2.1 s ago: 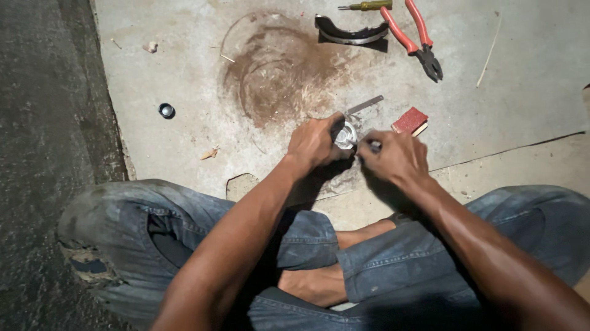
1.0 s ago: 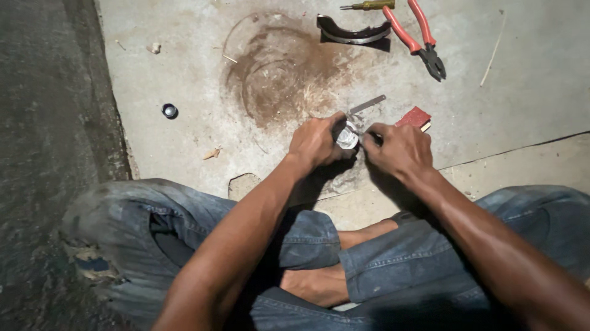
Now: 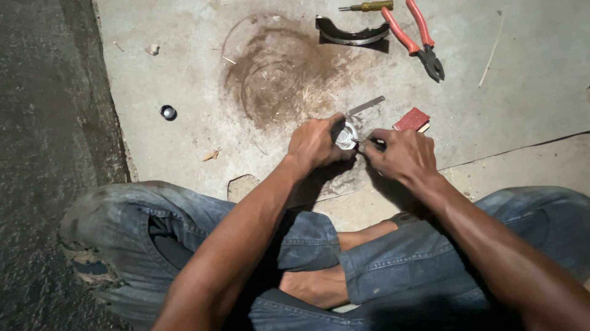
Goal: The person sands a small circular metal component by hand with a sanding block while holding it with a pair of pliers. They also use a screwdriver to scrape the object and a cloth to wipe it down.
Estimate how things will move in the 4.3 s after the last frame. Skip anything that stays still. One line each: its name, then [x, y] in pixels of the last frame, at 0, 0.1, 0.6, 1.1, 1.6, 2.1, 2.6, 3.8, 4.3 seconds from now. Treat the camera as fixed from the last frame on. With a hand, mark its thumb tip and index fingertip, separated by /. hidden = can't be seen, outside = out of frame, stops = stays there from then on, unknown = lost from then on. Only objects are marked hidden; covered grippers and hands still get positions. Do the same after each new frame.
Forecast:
black-handled screwdriver: [376, 145] [376, 153] [374, 142] [369, 147] [369, 151] [364, 152] [363, 152] [357, 150] [362, 148]
right hand: [366, 146]/[371, 140] [362, 153]/[366, 145] [364, 144]/[368, 140] [357, 148]/[362, 138] [365, 158]/[361, 143] [362, 156]/[357, 144] [362, 156]/[357, 143] [358, 158]/[353, 142] [358, 151]/[355, 141]

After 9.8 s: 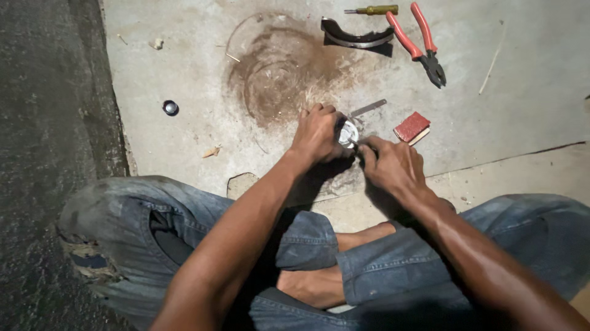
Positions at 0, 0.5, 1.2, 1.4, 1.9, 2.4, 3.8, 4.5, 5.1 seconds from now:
black-handled screwdriver: [367, 149] [381, 137] [397, 117] [390, 128] [374, 153] [392, 103] [372, 101] [376, 100] [380, 101]
left hand: [347, 154]/[340, 119] [349, 154]/[343, 123] [350, 153]/[341, 122] [347, 153]/[341, 122] [344, 161]/[342, 118] [359, 158]/[343, 104] [352, 155]/[350, 120] stops
right hand: [365, 145]/[363, 140] [372, 136]/[371, 126] [383, 126]/[383, 118] [382, 137]/[383, 126] [370, 150]/[372, 138] [397, 92]/[407, 70] [389, 64]/[382, 82] [389, 68]/[389, 82] [400, 67]/[396, 72]

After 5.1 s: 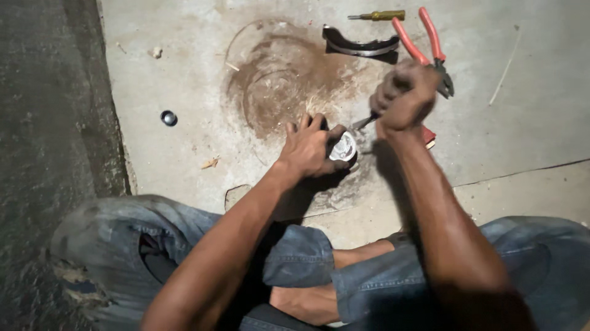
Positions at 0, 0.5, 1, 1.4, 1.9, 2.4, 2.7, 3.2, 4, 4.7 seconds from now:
black-handled screwdriver: [373, 116] [360, 130] [374, 120] [352, 133] [371, 117] [356, 131] [376, 134] [364, 156] [357, 154] [382, 176]
folded red sandpaper with cream backing: [428, 137] [428, 137] [428, 137] [428, 137] [428, 137] [428, 137] [428, 137] [428, 137] [412, 141] [403, 144]
left hand: [345, 168]/[343, 133] [345, 166]/[342, 130] [343, 169]/[340, 133] [341, 168]/[337, 132] [341, 167]/[339, 131] [341, 170]/[337, 134] [342, 170]/[341, 127] [343, 170]/[342, 129] [344, 169]/[341, 125] [337, 168]/[331, 128]
right hand: [394, 81]/[389, 87] [372, 84]/[379, 100] [387, 87]/[389, 107] [364, 95]/[370, 110] [384, 89]/[387, 100] [359, 109]/[363, 124] [355, 125]/[361, 132] [364, 159]/[364, 149] [371, 159]/[372, 154] [406, 126]/[425, 117]

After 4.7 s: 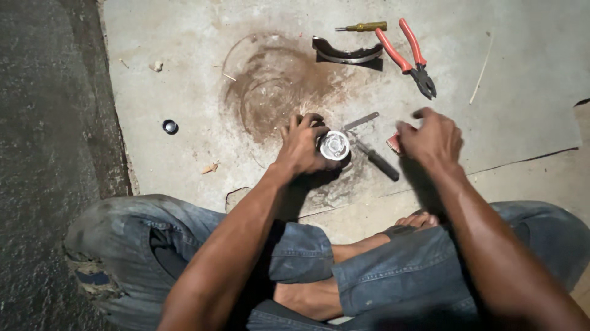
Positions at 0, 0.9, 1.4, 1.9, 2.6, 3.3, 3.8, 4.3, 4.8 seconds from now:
round silver metal component: [335, 145] [335, 134] [337, 132] [330, 134] [326, 130] [334, 143] [327, 139] [338, 139] [315, 125]
folded red sandpaper with cream backing: [395, 143] [368, 120] [405, 95] [357, 130] [374, 102] [344, 109] [353, 113] [378, 102] [321, 118]
left hand: [335, 168]/[328, 132] [346, 155]/[332, 125] [341, 155]/[336, 126] [322, 104]/[334, 115] [314, 100]/[328, 115] [352, 120]/[342, 124] [338, 114]/[344, 108] [353, 128]/[355, 106] [297, 97]/[307, 98]
right hand: [398, 127]/[415, 119] [362, 121]/[373, 122] [386, 100]/[399, 98] [350, 122]/[354, 118] [359, 108]/[375, 91] [351, 135]/[350, 115] [369, 114]/[368, 102] [388, 96]/[362, 95] [323, 154]/[318, 129]

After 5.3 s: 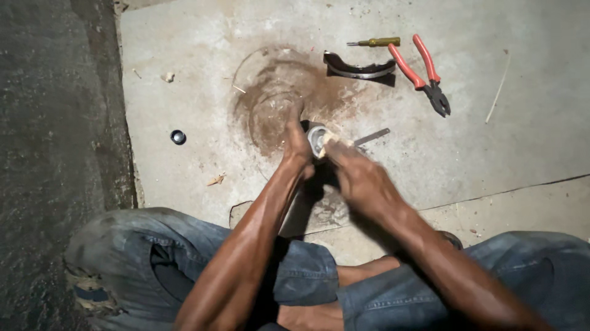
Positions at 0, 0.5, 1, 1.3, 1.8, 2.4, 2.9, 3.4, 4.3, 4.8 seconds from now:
round silver metal component: [318, 141] [325, 145] [327, 147] [326, 146] [326, 145] [326, 149] [334, 150] [329, 147] [330, 142] [331, 133]
folded red sandpaper with cream backing: [329, 140] [346, 141] [346, 137] [348, 139] [350, 140] [353, 145] [375, 119] [349, 139] [330, 148] [331, 144]
left hand: [296, 104]/[314, 104] [305, 97]/[308, 101] [311, 101]/[312, 107] [312, 102]/[312, 102] [314, 93]/[319, 103] [316, 103]/[316, 115] [325, 105]/[330, 103] [321, 100]/[319, 97] [311, 114]/[324, 127] [310, 110]/[330, 116]
right hand: [342, 163]/[327, 138] [355, 166]/[339, 140] [358, 162]/[340, 139] [354, 169]/[338, 145] [352, 169]/[341, 146] [356, 167]/[344, 143] [372, 144]/[362, 123] [350, 169]/[335, 134] [334, 161]/[324, 139] [330, 158]/[324, 132]

